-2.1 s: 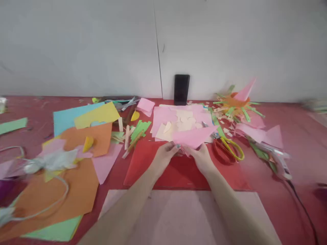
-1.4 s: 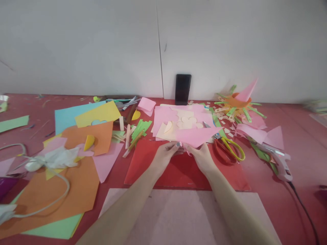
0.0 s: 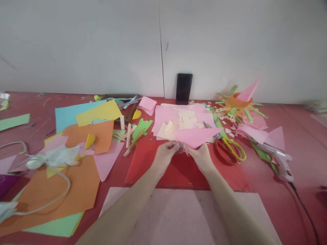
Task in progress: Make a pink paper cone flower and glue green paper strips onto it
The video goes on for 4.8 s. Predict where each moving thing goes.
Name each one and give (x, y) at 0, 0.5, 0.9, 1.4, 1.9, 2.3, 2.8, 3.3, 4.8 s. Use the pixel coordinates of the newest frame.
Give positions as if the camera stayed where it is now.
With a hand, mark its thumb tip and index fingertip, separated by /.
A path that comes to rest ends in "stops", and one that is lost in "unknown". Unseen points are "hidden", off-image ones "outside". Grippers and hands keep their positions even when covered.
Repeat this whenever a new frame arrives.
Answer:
pink paper cone with tabbed base: (195, 137) (193, 138) (194, 138) (190, 134) (187, 134) (190, 134) (185, 133) (188, 136) (189, 136)
left hand: (182, 144)/(182, 148) (180, 141)/(177, 150) (180, 141)/(178, 150) (184, 145)/(185, 151) (185, 143)/(184, 149) (186, 147)/(186, 152) (181, 146)/(184, 147) (191, 154)/(194, 152) (191, 151)/(190, 157)
right hand: (183, 145)/(184, 140) (186, 144)/(185, 145) (187, 142)/(185, 140) (194, 137)/(191, 132) (192, 138)/(188, 135) (189, 140)/(188, 133) (194, 138)/(191, 129) (192, 139)/(191, 130) (188, 143)/(190, 130)

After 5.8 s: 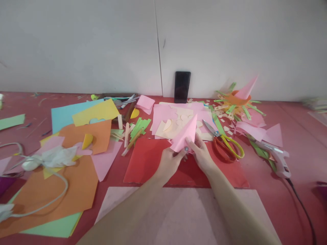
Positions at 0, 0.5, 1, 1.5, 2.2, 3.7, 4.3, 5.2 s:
pink paper cone with tabbed base: (186, 135) (186, 135) (188, 134) (193, 132) (190, 133) (189, 135) (187, 134) (192, 132)
left hand: (187, 148)/(186, 156) (184, 146)/(183, 158) (181, 144)/(183, 151) (185, 148)/(187, 150) (185, 148)/(188, 151) (179, 143)/(181, 156) (185, 149)/(187, 158) (185, 147)/(187, 151)
right hand: (188, 140)/(186, 132) (187, 139)/(186, 134) (190, 137)/(188, 133) (187, 141)/(188, 135) (187, 141)/(188, 142) (187, 141)/(183, 134) (185, 143)/(185, 140) (186, 142)/(190, 129)

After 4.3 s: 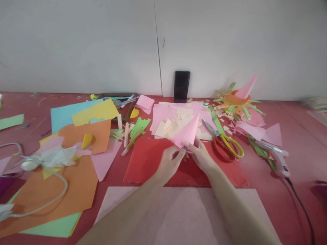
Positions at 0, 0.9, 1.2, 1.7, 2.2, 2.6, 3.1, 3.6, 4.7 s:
pink paper cone with tabbed base: (187, 133) (192, 131) (192, 131) (192, 131) (189, 132) (187, 132) (187, 133) (187, 132) (179, 140)
left hand: (185, 149)/(187, 158) (185, 146)/(187, 150) (184, 146)/(186, 151) (184, 145)/(186, 148) (183, 145)/(184, 151) (180, 143)/(180, 152) (180, 145)/(180, 156) (176, 141)/(176, 151) (168, 135)/(167, 144)
right hand: (185, 143)/(184, 140) (186, 141)/(189, 129) (185, 141)/(191, 128) (184, 143)/(190, 128) (187, 139)/(187, 128) (185, 142)/(185, 131) (185, 143)/(183, 135) (189, 139)/(185, 132) (200, 134)/(190, 127)

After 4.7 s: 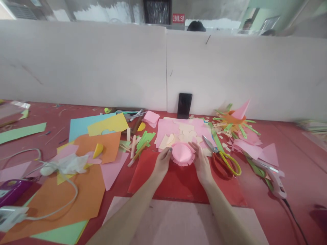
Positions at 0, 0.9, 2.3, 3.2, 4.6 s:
pink paper cone with tabbed base: (182, 154) (179, 165) (182, 170) (180, 165) (183, 156)
right hand: (201, 149)/(193, 142) (191, 138)/(191, 139) (180, 116)/(184, 116) (186, 154)/(185, 161) (191, 149)/(189, 155)

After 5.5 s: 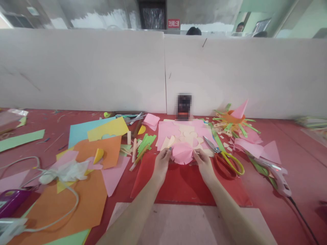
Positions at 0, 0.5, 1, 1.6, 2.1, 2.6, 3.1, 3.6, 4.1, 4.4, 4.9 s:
pink paper cone with tabbed base: (182, 153) (187, 151) (185, 156) (188, 156) (183, 155) (184, 159) (186, 163) (183, 160) (187, 156) (188, 161) (194, 168)
left hand: (172, 148)/(171, 156) (177, 151)/(178, 154) (177, 151)/(176, 156) (180, 152)/(178, 159) (174, 150)/(173, 158) (175, 151)/(175, 158) (179, 152)/(176, 161) (176, 150)/(172, 160) (178, 152)/(178, 153) (179, 154)/(178, 153) (175, 154)/(180, 151)
right hand: (193, 152)/(191, 155) (195, 151)/(194, 154) (199, 150)/(191, 154) (196, 153)/(193, 155) (195, 152)/(193, 157) (193, 152)/(190, 157) (193, 152)/(191, 158) (195, 153)/(194, 161) (199, 151)/(198, 159) (215, 152)/(215, 148) (218, 153)/(220, 147)

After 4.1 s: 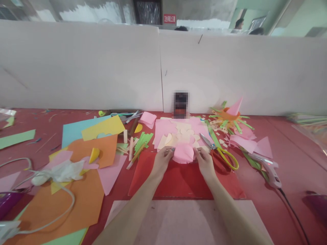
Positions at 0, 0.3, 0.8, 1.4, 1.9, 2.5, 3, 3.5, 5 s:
pink paper cone with tabbed base: (183, 153) (184, 158) (190, 164) (192, 165) (191, 164) (192, 163) (191, 162) (186, 158) (186, 157)
cream flower-shaped paper cutout: (185, 136) (185, 136) (185, 136) (185, 136) (185, 136) (185, 136) (188, 139) (192, 145) (185, 168)
left hand: (175, 150)/(175, 150) (176, 151)/(175, 151) (172, 152)/(177, 149) (175, 168)/(185, 156) (198, 178)/(187, 149) (193, 175)/(188, 150) (192, 173)/(187, 150) (190, 169)/(180, 146) (174, 157)/(175, 146)
right hand: (195, 148)/(194, 155) (211, 149)/(211, 145) (214, 150)/(216, 144) (197, 152)/(192, 146) (197, 152)/(191, 147) (195, 151)/(194, 145) (198, 148)/(193, 146) (207, 146)/(203, 143) (211, 170)/(195, 164)

